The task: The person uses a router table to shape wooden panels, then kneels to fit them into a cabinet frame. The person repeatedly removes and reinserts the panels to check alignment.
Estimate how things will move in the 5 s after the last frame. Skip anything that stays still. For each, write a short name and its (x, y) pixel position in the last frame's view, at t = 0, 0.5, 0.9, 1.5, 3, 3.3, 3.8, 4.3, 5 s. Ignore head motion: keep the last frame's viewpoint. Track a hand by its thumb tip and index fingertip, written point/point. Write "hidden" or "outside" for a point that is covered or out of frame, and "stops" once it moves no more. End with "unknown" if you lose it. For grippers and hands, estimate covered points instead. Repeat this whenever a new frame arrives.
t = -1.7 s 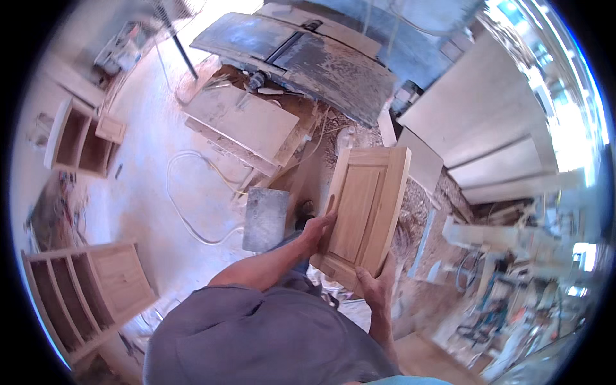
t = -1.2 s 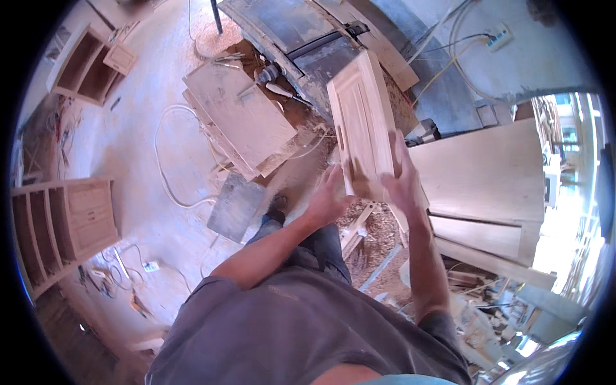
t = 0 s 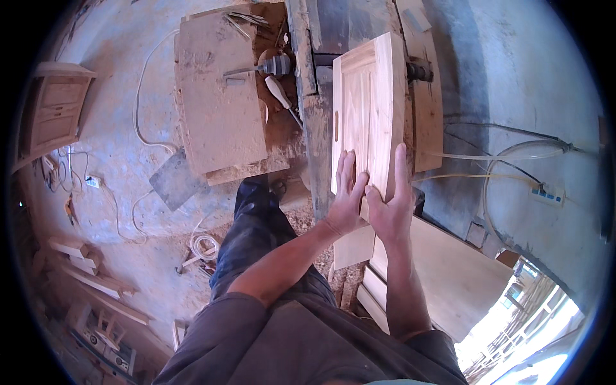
wooden cabinet door panel: (366, 116) (368, 83) (364, 30) outside (369, 116) (368, 107) (369, 90) (369, 70) (367, 43)
left hand: (379, 205)/(367, 174) (379, 164)/(374, 127) (375, 97)/(374, 52) (376, 49)/(371, 8) (372, 197)/(370, 177) (377, 192)/(372, 169) (374, 176)/(374, 152) (381, 157)/(378, 126) (376, 125)/(380, 79)
right hand: (378, 185)/(403, 146) (386, 139)/(409, 96) (386, 55)/(405, 20) (382, 5)/outside (378, 187)/(408, 148) (381, 179)/(409, 138) (382, 161)/(409, 118) (386, 134)/(410, 92) (390, 82)/(408, 41)

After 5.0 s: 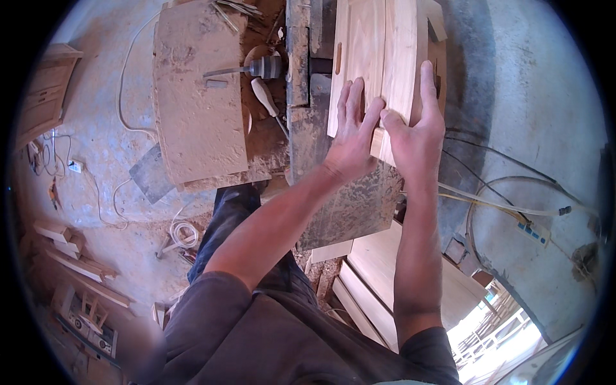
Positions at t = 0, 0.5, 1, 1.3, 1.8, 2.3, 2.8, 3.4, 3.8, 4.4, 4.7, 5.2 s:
wooden cabinet door panel: (375, 58) (378, 35) (378, 19) (378, 13) outside (383, 20) (309, 196) (339, 247) (288, 245) (282, 245) (283, 249) (283, 260)
left hand: (370, 148)/(382, 101) (373, 121)/(388, 73) (379, 93)/(390, 45) (384, 81)/(391, 33) (387, 67)/(392, 17) (311, 63)/(287, 32) (286, 252)/(307, 189) (352, 240)/(361, 213) (245, 224)/(259, 209) (232, 225)/(252, 221) (235, 229)/(254, 224) (250, 242)/(270, 251)
right hand: (394, 112)/(426, 66) (400, 79)/(429, 39) (403, 51)/(429, 17) (402, 37)/(426, 1) (402, 14)/outside (426, 66)/(446, 35) (349, 239)/(325, 216) (347, 256)/(328, 249) (333, 275)/(326, 240) (366, 254)/(344, 233) (368, 249)/(344, 239) (329, 269)/(316, 271)

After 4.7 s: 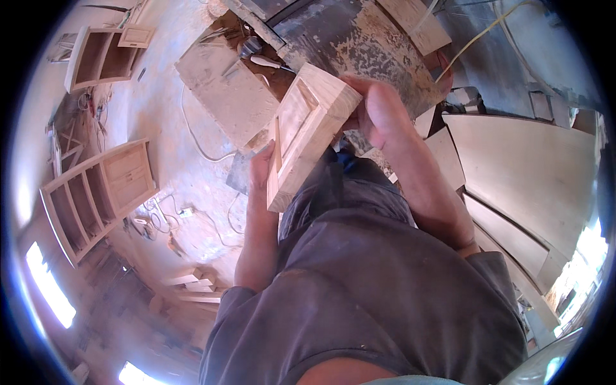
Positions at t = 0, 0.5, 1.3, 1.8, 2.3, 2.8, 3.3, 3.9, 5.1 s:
wooden cabinet door panel: (303, 130) (297, 141) (282, 166) (210, 228) (174, 241) (150, 240) (110, 190) (71, 124) (101, 77)
left hand: (273, 141)/(292, 136) (297, 153)/(318, 155) (310, 169)/(324, 163) (273, 198)/(285, 195) (178, 243)/(185, 237) (138, 259)/(138, 250) (118, 200)/(121, 193) (100, 130)/(103, 128) (110, 78)/(109, 81)
right hand: (347, 77)/(325, 84) (301, 98)/(286, 101) (267, 177)/(263, 147) (229, 213)/(221, 191) (166, 200)/(168, 190) (172, 190)/(176, 190) (122, 163)/(125, 154) (82, 111)/(79, 106) (105, 70)/(101, 74)

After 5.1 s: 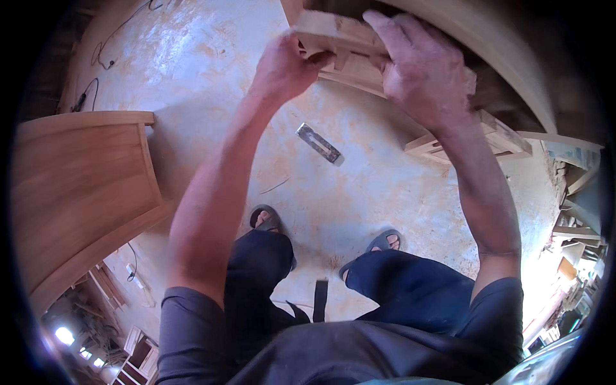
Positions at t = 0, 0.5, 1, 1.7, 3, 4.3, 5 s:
wooden cabinet door panel: (351, 56) (376, 53) (376, 52) (376, 49) (352, 42) stops
wooden cabinet door panel: (486, 140) (486, 140) (486, 140) (486, 140) (481, 149) (438, 206) (445, 205)
left hand: (328, 57)/(313, 39) (333, 45)/(313, 42) (319, 36)/(312, 39) (310, 27)/(299, 31) (469, 144)/(477, 120) (384, 245)/(406, 214) (389, 254)/(407, 215)
right hand: (389, 56)/(377, 29) (412, 91)/(424, 74) (407, 73)/(415, 53) (402, 71)/(411, 55) (492, 169)/(485, 159) (456, 215)/(449, 206) (457, 213)/(449, 209)

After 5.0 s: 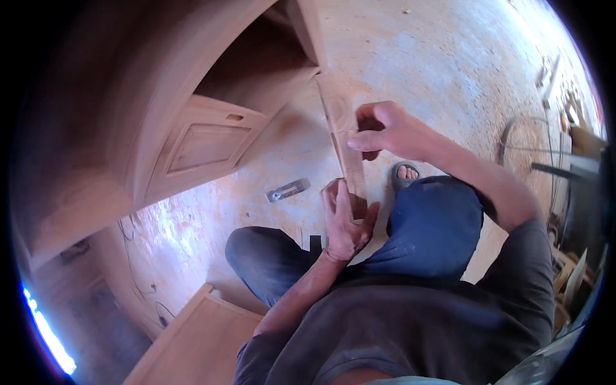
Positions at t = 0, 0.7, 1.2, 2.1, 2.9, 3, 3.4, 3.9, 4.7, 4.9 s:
wooden cabinet door panel: (344, 142) (339, 130) (328, 112) (277, 73) (271, 53) (270, 49) (279, 47) (273, 58) (274, 63) (284, 56)
left hand: (376, 207)/(343, 178) (380, 198)/(349, 169) (312, 164)/(295, 145) (240, 105)/(210, 87) (273, 101)/(237, 113) (276, 100)/(238, 111) (274, 105)/(234, 110) (245, 112)/(208, 120) (259, 115)/(217, 116) (253, 114)/(234, 108)
right hand: (349, 140)/(354, 137) (355, 124)/(353, 117) (351, 88)/(346, 66) (304, 48)/(307, 29) (303, 37)/(315, 16) (303, 35)/(317, 15) (308, 34)/(323, 16) (303, 37)/(317, 18) (309, 55)/(320, 46) (282, 103)/(292, 95)

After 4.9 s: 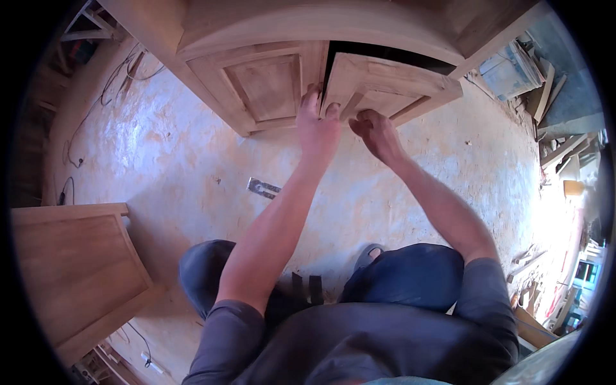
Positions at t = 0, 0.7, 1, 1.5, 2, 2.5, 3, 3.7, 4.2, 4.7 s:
wooden cabinet door panel: (387, 94) (391, 99) (385, 90) (380, 90) (381, 90) (366, 86) (378, 86) (383, 88) stops
left hand: (333, 107)/(322, 88) (338, 109)/(317, 89) (336, 98)/(315, 88) (325, 89)/(311, 93) (323, 91)/(311, 97) (314, 85)/(307, 91) (320, 84)/(310, 91) (323, 88)/(312, 100) (227, 88)/(213, 95) (221, 86)/(212, 90)
right hand: (352, 122)/(361, 125) (385, 124)/(394, 121) (389, 120)/(390, 124) (356, 122)/(353, 121) (347, 117)/(344, 115) (358, 114)/(354, 116) (361, 118)/(359, 112) (353, 122)/(351, 119) (320, 102)/(330, 95) (330, 100)/(337, 97)

